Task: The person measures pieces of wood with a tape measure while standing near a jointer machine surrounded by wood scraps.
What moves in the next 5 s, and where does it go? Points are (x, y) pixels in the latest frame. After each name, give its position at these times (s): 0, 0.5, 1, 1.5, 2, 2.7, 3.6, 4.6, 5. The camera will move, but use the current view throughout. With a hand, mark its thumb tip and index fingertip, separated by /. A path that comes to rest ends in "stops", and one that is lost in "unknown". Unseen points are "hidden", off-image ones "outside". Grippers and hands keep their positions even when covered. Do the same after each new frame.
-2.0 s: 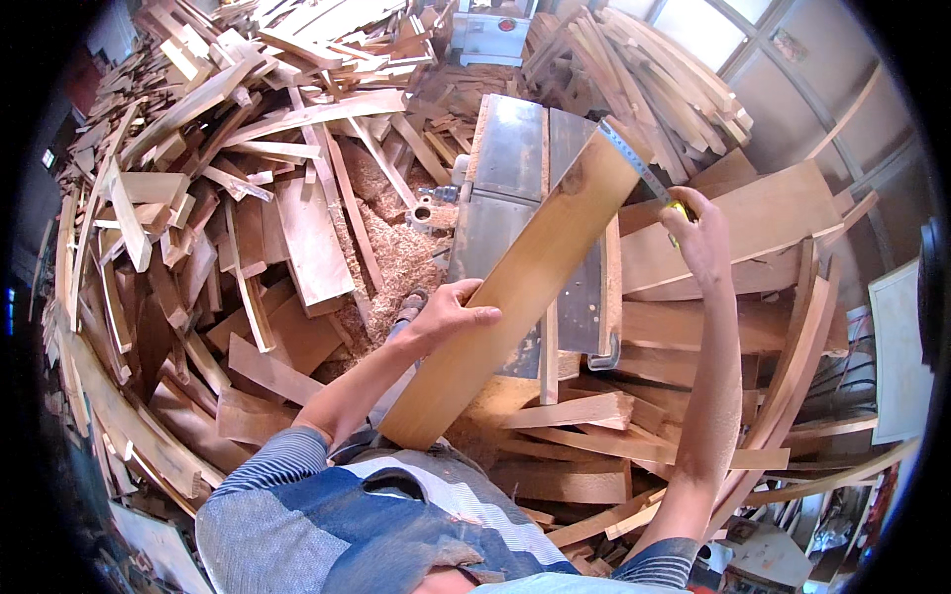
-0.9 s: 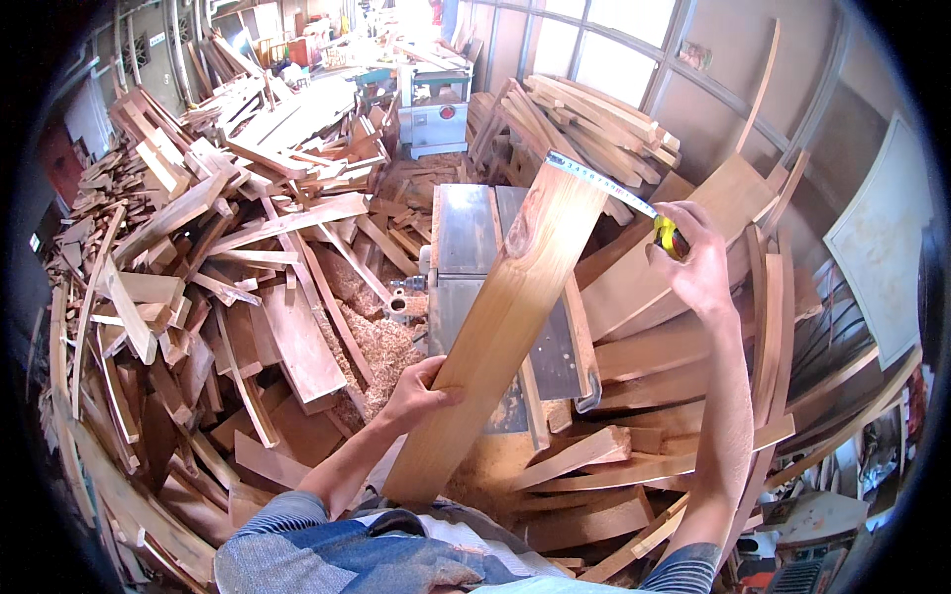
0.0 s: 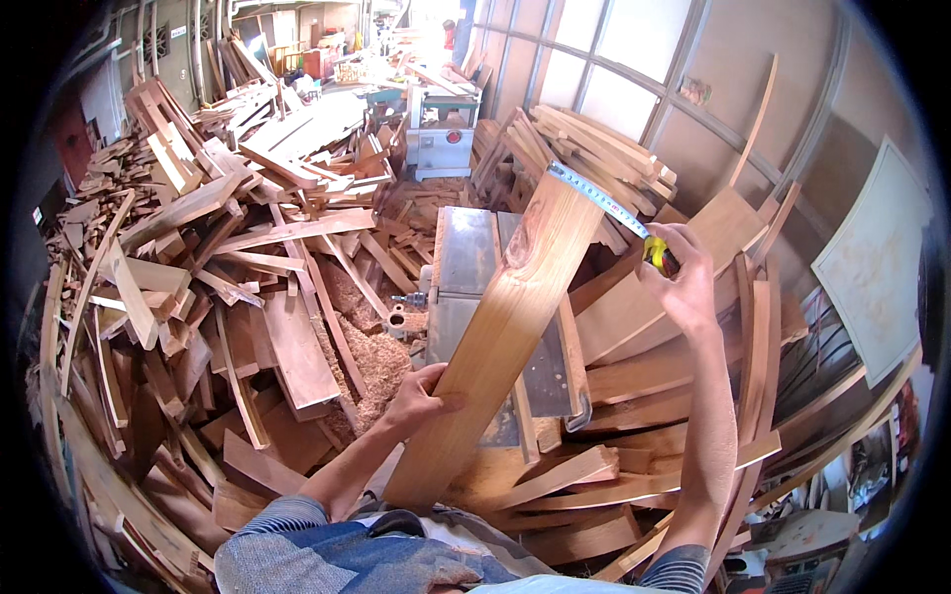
yellow tape measure: (658, 254) (667, 253) (585, 389) (524, 474) (500, 468) (492, 472) (493, 471) (493, 475) (501, 427)
wide plank with a large knot: (498, 336) (503, 335) (474, 339) (459, 384) (431, 399) (426, 414) (417, 410) (468, 368) (471, 339)
left hand: (462, 404)/(464, 373) (468, 403)/(470, 373) (478, 341)/(475, 329) (462, 356)/(460, 357) (436, 369)/(432, 376) (432, 385)/(427, 395) (421, 383)/(418, 394) (476, 347)/(473, 352) (469, 342)/(459, 343)
right hand: (648, 266)/(653, 230) (657, 266)/(661, 228) (583, 404)/(578, 366) (519, 484)/(511, 462) (498, 478)/(487, 463) (490, 478)/(480, 469) (497, 463)/(479, 451) (488, 444)/(475, 446) (477, 410)/(493, 379)

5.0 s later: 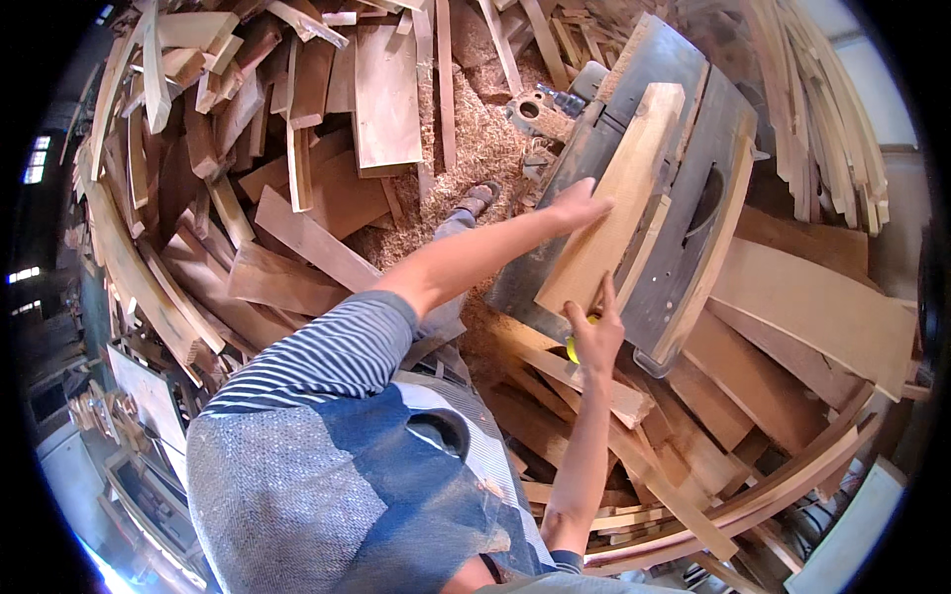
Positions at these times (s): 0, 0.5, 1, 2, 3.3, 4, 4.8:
yellow tape measure: (581, 342) (599, 313) (642, 242) (654, 145) (589, 342) (552, 380) (616, 250)
wide plank with a large knot: (614, 203) (609, 166) (630, 118) (653, 63) (612, 192) (588, 200) (639, 93)
left hand: (607, 202)/(593, 190) (456, 256)/(451, 245) (457, 256)/(451, 245) (463, 235)/(456, 224) (576, 237)/(601, 250) (443, 279)/(440, 284) (448, 250)/(446, 253)
right hand: (569, 305)/(609, 274) (559, 266)/(591, 236) (599, 197)/(625, 171) (643, 109)/(661, 92) (604, 301)/(612, 271) (528, 314)/(560, 288) (614, 156)/(638, 140)

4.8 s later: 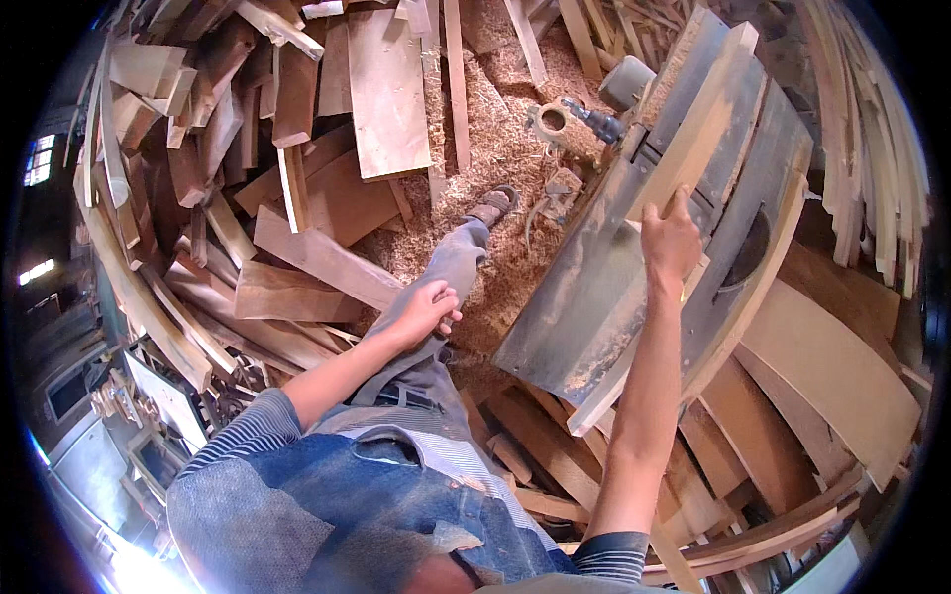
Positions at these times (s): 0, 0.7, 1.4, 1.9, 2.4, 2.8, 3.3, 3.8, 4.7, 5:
yellow tape measure: (640, 321) (698, 204) (543, 455) (553, 473) (509, 441) (383, 443) hidden hidden hidden (269, 434)
wide plank with a large knot: (695, 129) (723, 91) (617, 278) (368, 396) (244, 441) (217, 427) (147, 402) (192, 421) (184, 432) (197, 438)
left hand: (457, 298)/(455, 297) (479, 282)/(479, 275) (634, 232)/(654, 256) (401, 377)/(371, 300) (254, 422)/(247, 402) (221, 402)/(221, 401) (150, 400)/(154, 360) (179, 357)/(182, 346) (181, 416)/(184, 391) (188, 417)/(202, 407)
right hand: (655, 208)/(686, 187) (696, 160)/(720, 142) (564, 421)/(579, 387) (558, 453)/(554, 430) (483, 423)/(481, 410) (353, 436)/(348, 396) (296, 434)/(274, 427) (351, 482)/(337, 495) (283, 460)/(278, 405) (245, 430)/(253, 408)

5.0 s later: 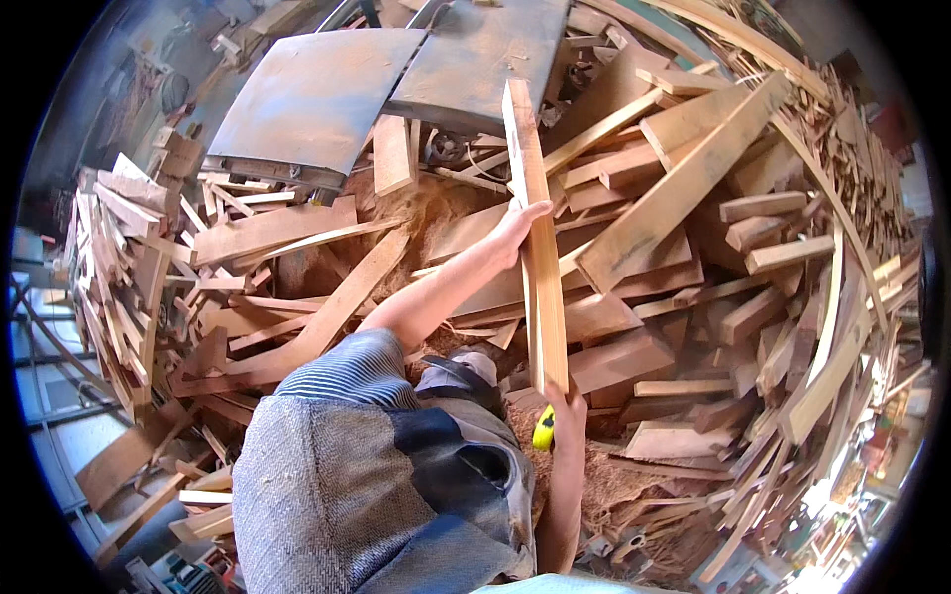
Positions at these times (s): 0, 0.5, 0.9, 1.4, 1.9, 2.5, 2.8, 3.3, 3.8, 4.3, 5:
yellow tape measure: (545, 431) (517, 354) (545, 490) (482, 499) (458, 513) (439, 507) (427, 503) (406, 494) (476, 577) (460, 566) (391, 566)
wide plank with a large knot: (538, 238) (514, 177) (506, 128) (492, 60) stops
left hand: (552, 203)/(534, 201) (531, 274)/(495, 243) (509, 214)/(481, 185) (633, 259)/(634, 226) (744, 414)/(735, 390) (799, 384)/(786, 381) (800, 380)/(794, 384) (734, 375)/(725, 379) (517, 339)/(505, 333) (547, 409)/(549, 401) (538, 441)/(544, 435)
right hand: (548, 383)/(553, 371) (532, 298)/(506, 307) (569, 463)/(561, 457) (496, 488)/(496, 482) (474, 513)/(479, 503) (408, 482)/(409, 472) (423, 483)/(426, 472) (424, 497)/(428, 495) (494, 583)/(484, 587) (478, 568)/(476, 564) (406, 575)/(401, 571)

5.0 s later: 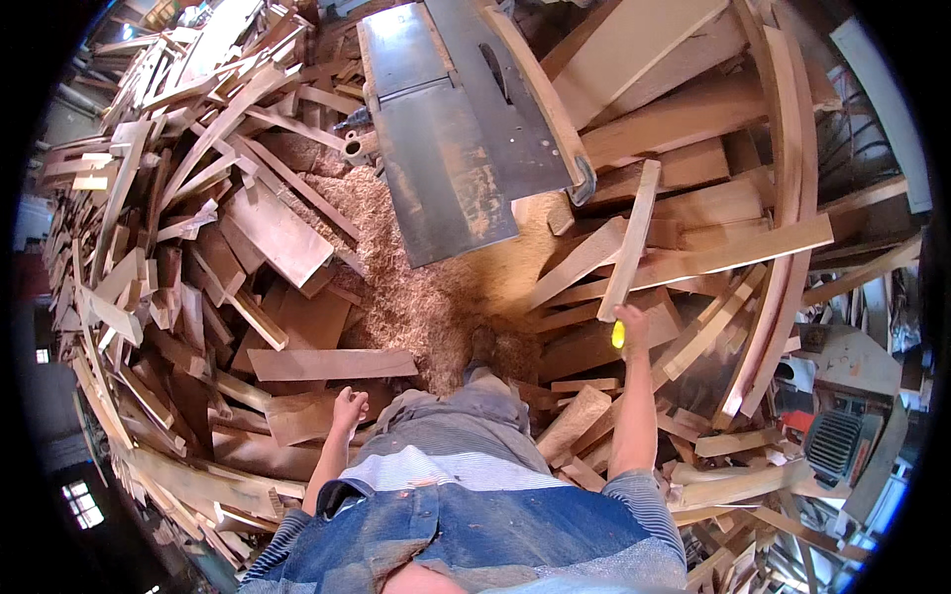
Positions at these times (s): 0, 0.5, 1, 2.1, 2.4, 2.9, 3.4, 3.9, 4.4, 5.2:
yellow tape measure: (618, 334) (618, 328) (493, 346) (312, 323) (299, 307) (188, 250) (164, 239) (219, 202) (383, 392) (450, 435)
short plank with a round knot: (116, 319) (116, 319) (116, 319) (112, 318) (115, 329) (146, 426) (157, 426) stops
wide plain pale plank: (119, 278) (119, 278) (119, 278) (119, 278) (119, 278) (119, 278) (110, 295) (129, 273) (232, 326) (286, 327)
left hand: (366, 395)/(357, 398) (373, 428)/(365, 433) (359, 398)/(357, 402) (130, 319)/(144, 310) (135, 331)/(153, 334) (166, 421)/(179, 421) (203, 422)/(206, 417) (177, 307)/(190, 294) (238, 275)/(265, 255) (296, 277)/(315, 270)
right hand: (613, 307)/(614, 316) (627, 303)/(620, 308) (481, 327)/(471, 336) (293, 309)/(295, 315) (278, 301)/(282, 308) (168, 249)/(176, 251) (142, 244)/(152, 243) (196, 196)/(203, 192) (365, 393)/(373, 377) (420, 413)/(427, 381)

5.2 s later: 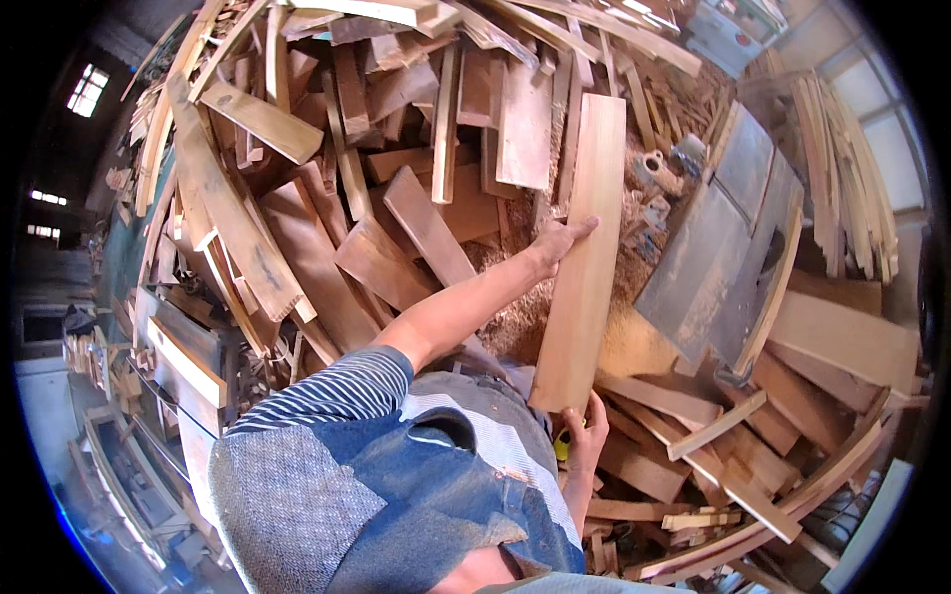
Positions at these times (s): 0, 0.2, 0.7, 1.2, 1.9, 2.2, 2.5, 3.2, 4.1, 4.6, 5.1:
yellow tape measure: (563, 443) (585, 458) (589, 440) (799, 141) (810, 225) (805, 221) (800, 194) (782, 174) (613, 339) (600, 349) (600, 368)
wide plain pale plank: (584, 255) (636, 285) (725, 257) (532, 195) (386, 209) (472, 296) (499, 359) (509, 259) (393, 274) (416, 273) (436, 265)
left hand: (597, 219)/(597, 226) (621, 239)/(619, 246) (629, 202)/(629, 193) (600, 261)/(608, 236) (548, 248)/(561, 225) (548, 256)/(562, 227) (541, 260)/(550, 228) (524, 250)/(533, 222) (482, 151)/(483, 152) (482, 163)/(487, 168) (482, 165)/(488, 170)
right hand: (566, 410)/(582, 391) (600, 430)/(600, 412) (609, 428)/(606, 414) (764, 117)/(791, 104) (797, 231)/(810, 186) (793, 225)/(807, 181) (787, 201)/(800, 156) (769, 179)/(780, 137) (610, 354)/(598, 325) (597, 361)/(587, 333) (592, 383)/(581, 346)

